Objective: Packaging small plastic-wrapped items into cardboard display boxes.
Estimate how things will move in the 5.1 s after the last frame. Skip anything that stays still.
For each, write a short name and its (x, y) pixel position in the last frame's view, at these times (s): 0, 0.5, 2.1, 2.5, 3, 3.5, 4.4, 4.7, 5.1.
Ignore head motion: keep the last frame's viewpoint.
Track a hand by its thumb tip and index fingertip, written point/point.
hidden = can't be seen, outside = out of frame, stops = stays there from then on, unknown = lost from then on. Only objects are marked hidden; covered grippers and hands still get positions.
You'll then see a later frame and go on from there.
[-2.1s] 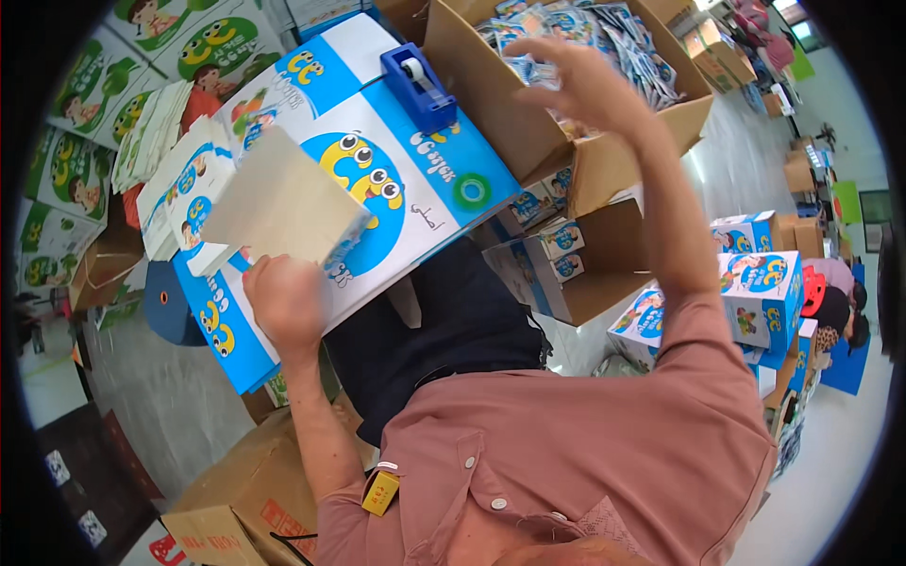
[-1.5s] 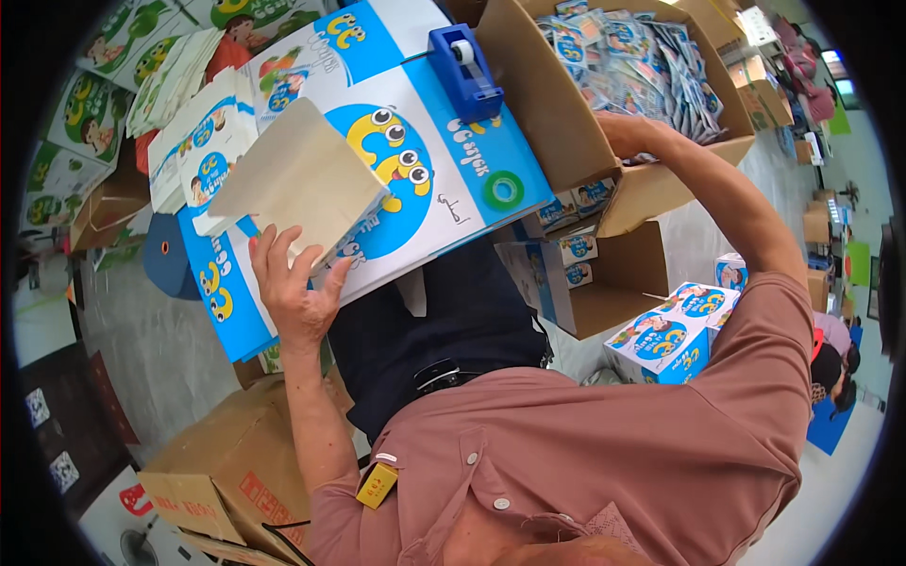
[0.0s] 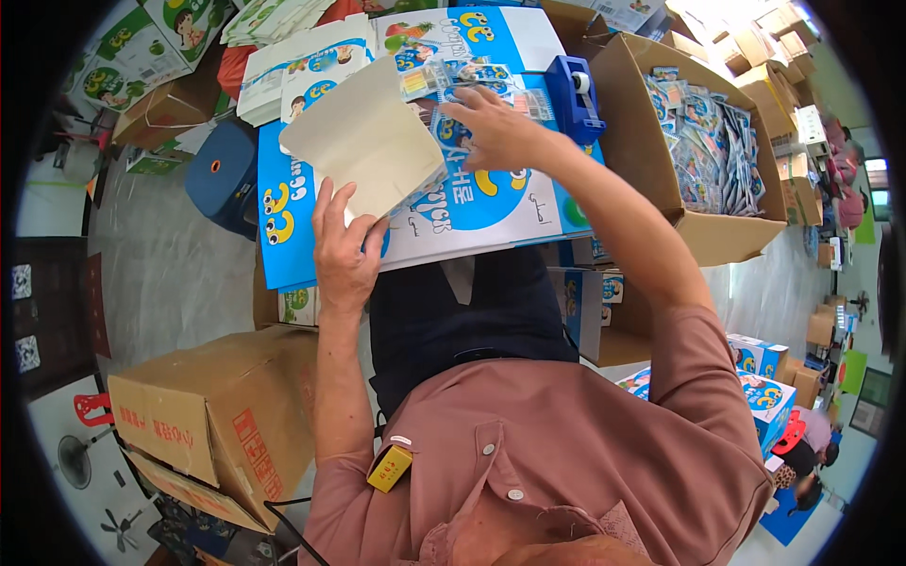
large handful of plastic packets: hidden hidden (651, 46) (467, 79) (466, 105) stops
blue-edged plastic packet: hidden hidden hidden hidden (501, 144) (501, 144) (498, 194) hidden hidden
blue-edged plastic packet: hidden hidden hidden hidden hidden hidden (463, 169) (463, 169) (474, 184)
left hand: (379, 226)/(375, 221) (383, 231)/(382, 220) (375, 215)/(371, 211) (374, 218)/(367, 207) (387, 227)/(372, 211) (484, 247)/(464, 223) (435, 225)/(445, 216) (447, 232)/(455, 222) (436, 232)/(442, 211)
right hand: (460, 149)/(444, 108) (646, 139)/(659, 100) (633, 30)/outside (465, 99)/(492, 43) (502, 77)/(508, 68) (573, 53)/(572, 55) (509, 200)/(514, 191) (488, 186)/(497, 178) (479, 200)/(496, 192)

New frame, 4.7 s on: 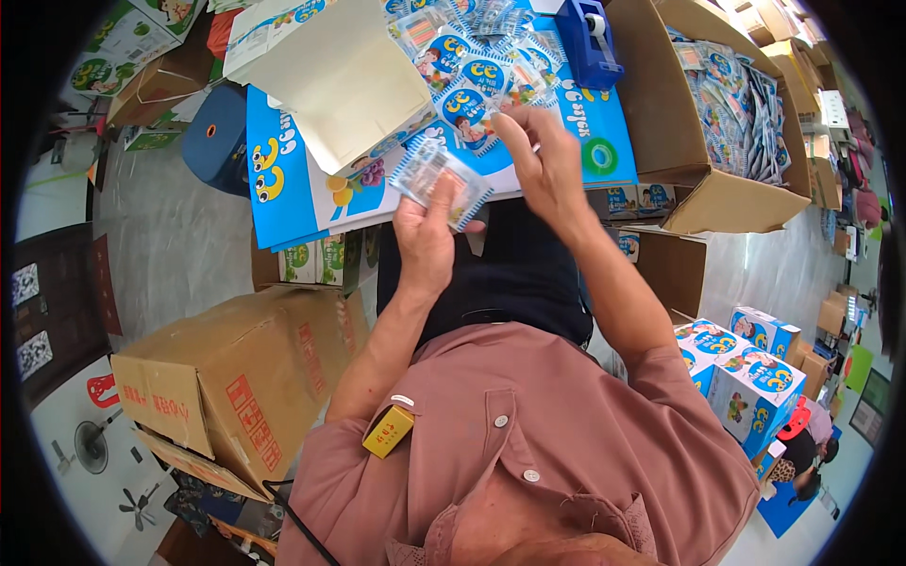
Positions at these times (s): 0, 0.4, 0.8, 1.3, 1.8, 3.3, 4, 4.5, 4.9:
stack of blue-edged plastic packets: (440, 181) (436, 178) (453, 165) (441, 186) (447, 182) (434, 171) (425, 162) (466, 167) (461, 169)
left hand: (447, 179)/(456, 169) (434, 178)/(440, 157) (456, 173)/(458, 148) (442, 189)/(428, 157) (450, 187)/(445, 160) (447, 182)/(436, 157) (451, 181)/(398, 141) (485, 193)/(447, 148) (482, 195)/(448, 146)
right hand: (492, 129)/(503, 122) (483, 145)/(503, 138) (496, 155)/(501, 151) (497, 101)/(457, 86) (481, 105)/(449, 92) (451, 72)/(427, 36) (437, 183)/(443, 152) (505, 141)/(530, 95) (498, 145)/(512, 120)

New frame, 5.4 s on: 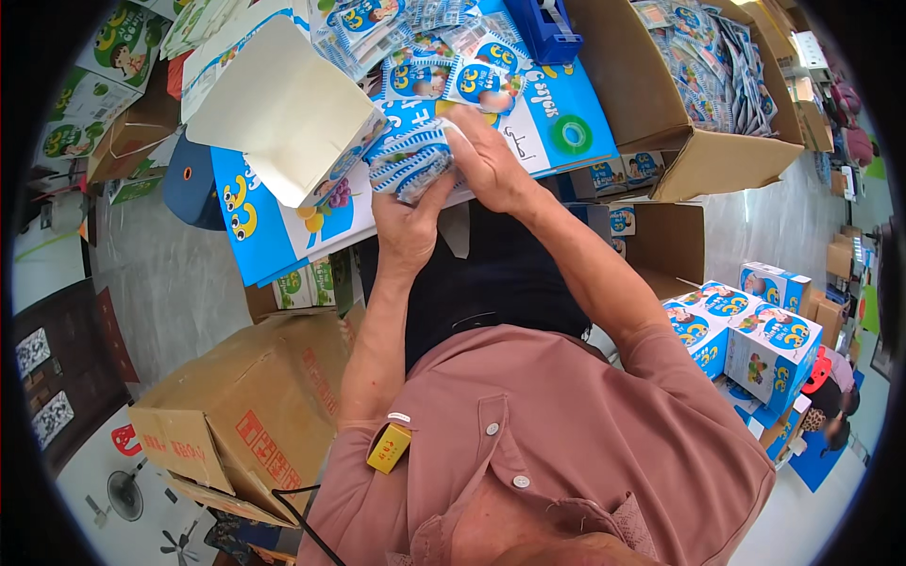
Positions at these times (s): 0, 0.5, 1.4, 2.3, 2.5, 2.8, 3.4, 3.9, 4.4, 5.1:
stack of blue-edged plastic packets: (411, 158) (441, 164) (435, 153) (445, 146) (449, 147) (450, 147) (450, 151) (451, 149) (442, 136) (455, 142)
blue-edged plastic packet: (484, 88) (478, 85) (491, 59) hidden hidden hidden hidden hidden hidden hidden
blue-edged plastic packet: hidden hidden hidden (487, 46) (482, 43) (486, 45) (483, 34) (497, 74) hidden hidden
left hand: (455, 184)/(410, 136) (462, 187)/(426, 148) (457, 177)/(422, 137) (474, 164)/(408, 128) (472, 169)/(420, 134) (474, 171)/(431, 139) (472, 174)/(431, 136) (472, 176)/(433, 136) (469, 167)/(415, 117) (481, 167)/(431, 120)
right hand: (444, 144)/(428, 126) (496, 100)/(464, 55) (477, 102)/(465, 70) (496, 33)/(517, 13) (475, 59)/(498, 40) (483, 68)/(503, 33) (501, 43)/(473, 22) (500, 81)/(504, 60) (495, 66)/(430, 83) (463, 8)/outside

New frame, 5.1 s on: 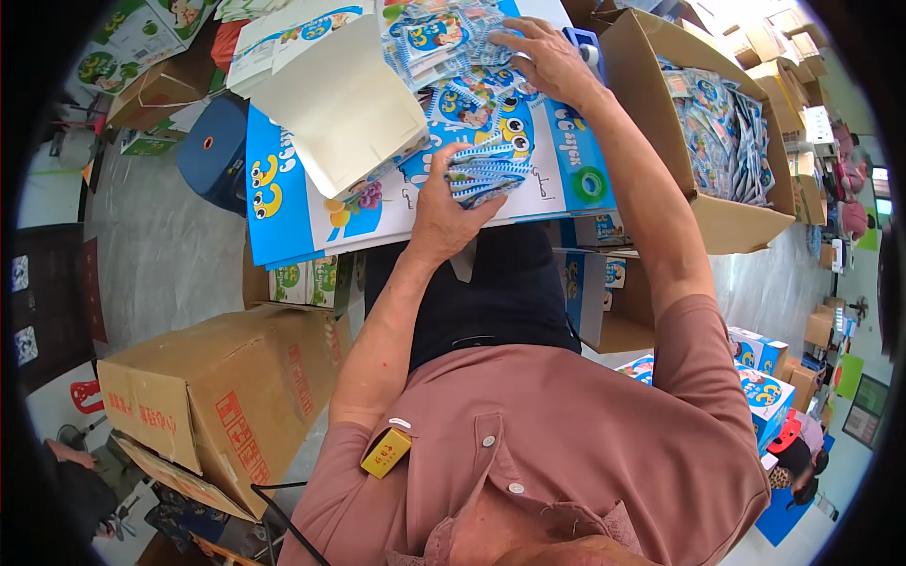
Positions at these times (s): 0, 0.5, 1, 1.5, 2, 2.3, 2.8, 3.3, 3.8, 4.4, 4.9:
blue-edged plastic packet: hidden (521, 58) (498, 108) (504, 127) (497, 123) hidden hidden hidden hidden hidden hidden
blue-edged plastic packet: hidden hidden hidden hidden hidden hidden (429, 44) (426, 41) (497, 124) hidden hidden
left hand: (506, 198)/(469, 146) (503, 200)/(470, 149) (499, 195)/(470, 145) (490, 188)/(460, 143) (491, 194)/(463, 145) (509, 197)/(464, 132) (503, 205)/(474, 149) (502, 204)/(473, 152) (496, 201)/(480, 149) (509, 201)/(461, 133) (521, 199)/(465, 126)
right hand: (514, 49)/(494, 33) (552, 55)/(546, 43) (533, 117)/(523, 105) (529, 149)/(524, 134) (519, 134)/(502, 117) (524, 135)/(488, 128) (515, 51)/(516, 37) (453, 30)/(456, 34) (518, 111)/(510, 106) (523, 133)/(487, 122) (563, 115)/(485, 108)

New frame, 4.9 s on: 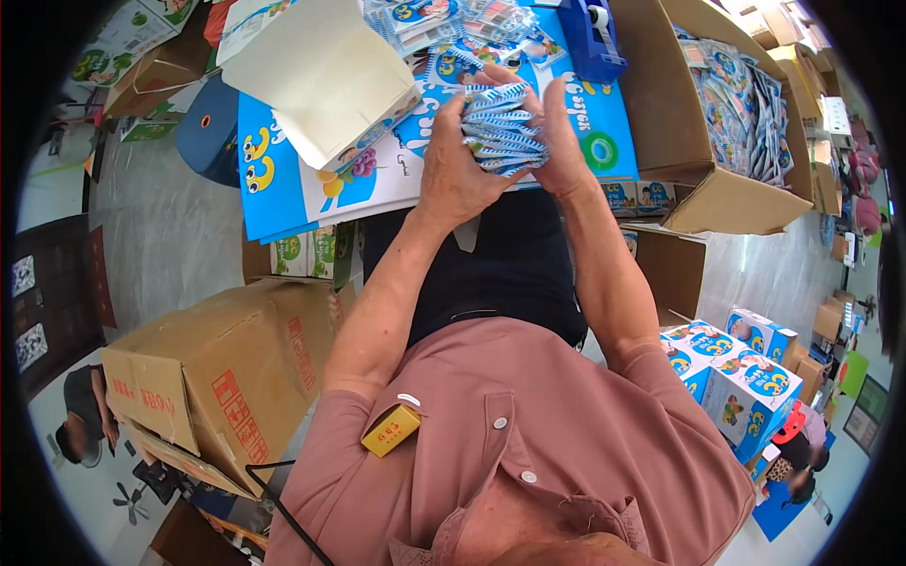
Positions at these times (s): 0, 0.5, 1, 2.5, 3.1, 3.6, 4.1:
stack of blue-edged plastic packets: (501, 129) (381, 71) (345, 77) (328, 131) (349, 109) stops
stack of blue-edged plastic packets: hidden hidden hidden hidden hidden (469, 41) (491, 101)
left hand: (527, 166)/(465, 88) (474, 142)/(392, 56) (311, 106)/(291, 89) (290, 125)/(285, 104) (359, 160)/(332, 137) (491, 98)/(470, 87) (491, 119)/(478, 90)
right hand: (571, 76)/(489, 70) (386, 129)/(396, 60) (344, 92)/(350, 56) (353, 122)/(352, 124) (426, 17)/outside (493, 61)/(482, 32) (502, 116)/(493, 99)

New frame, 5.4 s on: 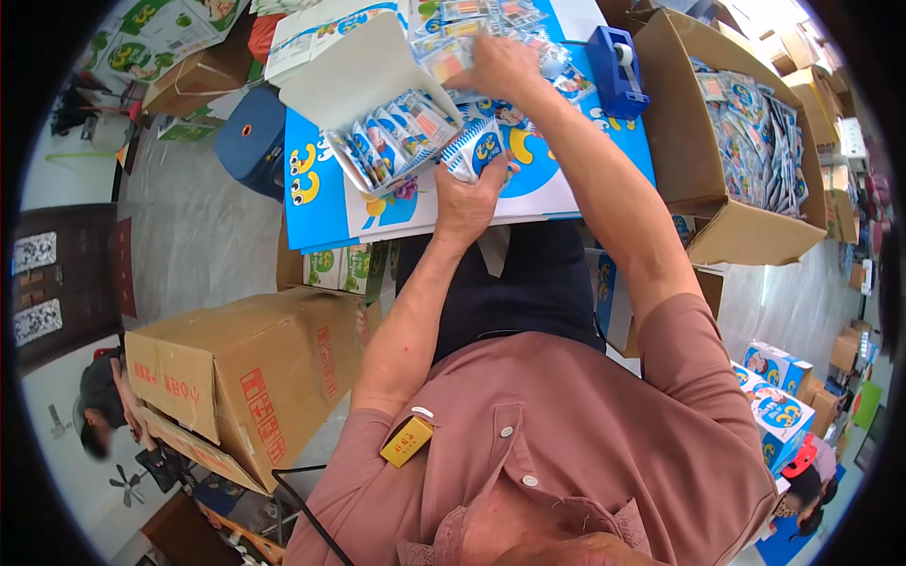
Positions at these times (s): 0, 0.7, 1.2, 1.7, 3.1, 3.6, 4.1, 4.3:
stack of blue-edged plastic packets: (474, 149) (495, 156) (485, 166) (491, 154) (494, 160) (496, 163) stops
blue-edged plastic packet: hidden hidden hidden (535, 57) (545, 92) hidden hidden hidden
blue-edged plastic packet: hidden hidden hidden (493, 46) (493, 46) (493, 46) (508, 56) (510, 56)
left hand: (505, 159)/(504, 146) (515, 150)/(509, 130) (495, 159)/(484, 141) (502, 147)/(488, 135) (504, 153)/(506, 132) (512, 162)/(504, 138) stops
right hand: (447, 78)/(485, 54) (530, 155)/(532, 139) (455, 77)/(451, 53) (532, 136)/(527, 114) (540, 91)/(534, 90) (539, 126)/(517, 139) (510, 62)/(541, 42) (521, 65)/(543, 45)

